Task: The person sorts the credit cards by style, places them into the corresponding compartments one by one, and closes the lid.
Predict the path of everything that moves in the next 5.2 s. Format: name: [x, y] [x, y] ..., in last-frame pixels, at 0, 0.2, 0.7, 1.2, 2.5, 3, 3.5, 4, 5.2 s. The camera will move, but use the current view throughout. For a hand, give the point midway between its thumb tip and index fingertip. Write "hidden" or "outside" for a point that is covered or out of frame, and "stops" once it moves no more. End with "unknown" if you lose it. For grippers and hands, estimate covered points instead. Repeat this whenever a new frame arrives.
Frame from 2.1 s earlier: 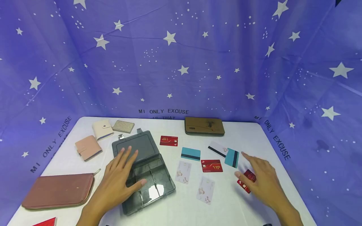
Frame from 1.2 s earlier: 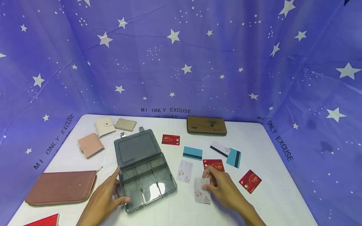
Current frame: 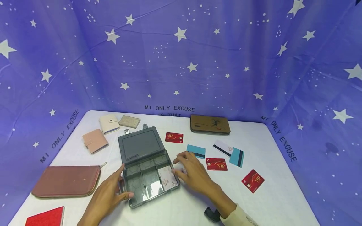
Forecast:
white floral card: [187, 167] [187, 167] [187, 173] [174, 164] [168, 178] stops
blue card with black stripe: [196, 151] [196, 151] [196, 151] [196, 151] [194, 151] [177, 149] [154, 180] [153, 184] [154, 185]
red VIP card: [217, 164] [217, 164] [217, 164] [217, 164] [217, 164] [217, 164] [217, 164] [217, 164] [192, 165]
right hand: [181, 168] [193, 165] [196, 167] [185, 157] [203, 152] [187, 145] [161, 174] [162, 177] [199, 159]

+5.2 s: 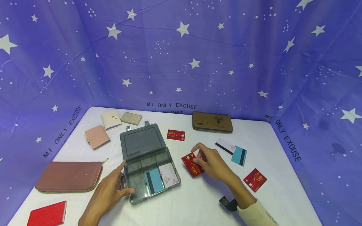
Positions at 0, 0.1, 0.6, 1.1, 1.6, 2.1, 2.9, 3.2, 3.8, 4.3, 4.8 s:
red VIP card: [193, 164] [184, 162] [141, 176] [138, 189] [137, 192] [137, 192] [137, 192] [137, 192] hidden hidden hidden
red VIP card: [176, 135] [176, 135] [176, 135] [176, 135] [172, 135] [173, 136] [148, 163] [137, 184] [138, 188] stops
right hand: [200, 158] [192, 156] [150, 170] [146, 179] [172, 136] [179, 136] [158, 154] [145, 176] [159, 171] [213, 146] [228, 145]

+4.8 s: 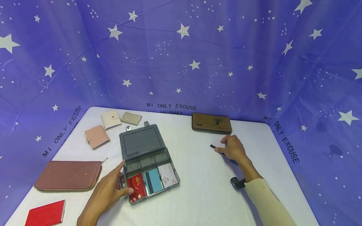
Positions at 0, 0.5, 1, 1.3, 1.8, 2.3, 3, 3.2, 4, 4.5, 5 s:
white card with black stripe: [218, 148] [186, 154] [167, 174] stops
blue card with black stripe: [238, 157] [238, 157] [238, 157] [238, 157] [238, 157] [238, 156] [201, 162] [181, 166] [152, 181] stops
right hand: [227, 146] [194, 146] [175, 166] [176, 169] [204, 154] [247, 153] [211, 154] [191, 156] [160, 176] [183, 169] [244, 171]

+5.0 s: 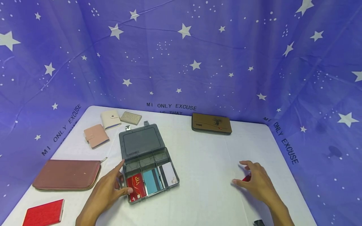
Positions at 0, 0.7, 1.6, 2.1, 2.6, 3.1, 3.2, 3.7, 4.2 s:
red VIP card: [248, 179] [244, 179] [182, 175] [144, 180] [135, 189] [137, 187] [137, 187] [137, 187] hidden
gray plastic organizer box lid: [141, 141] [141, 141] [141, 141] [141, 141] [141, 141] [141, 142] [141, 142] [138, 135] [151, 172]
left hand: [136, 174] [137, 174] [136, 174] [137, 174] [136, 174] [137, 174] [137, 174] [137, 174] [126, 167]
right hand: [243, 171] [251, 177] [189, 165] [149, 169] [141, 185] [164, 142] [165, 140] [173, 130] [175, 149]

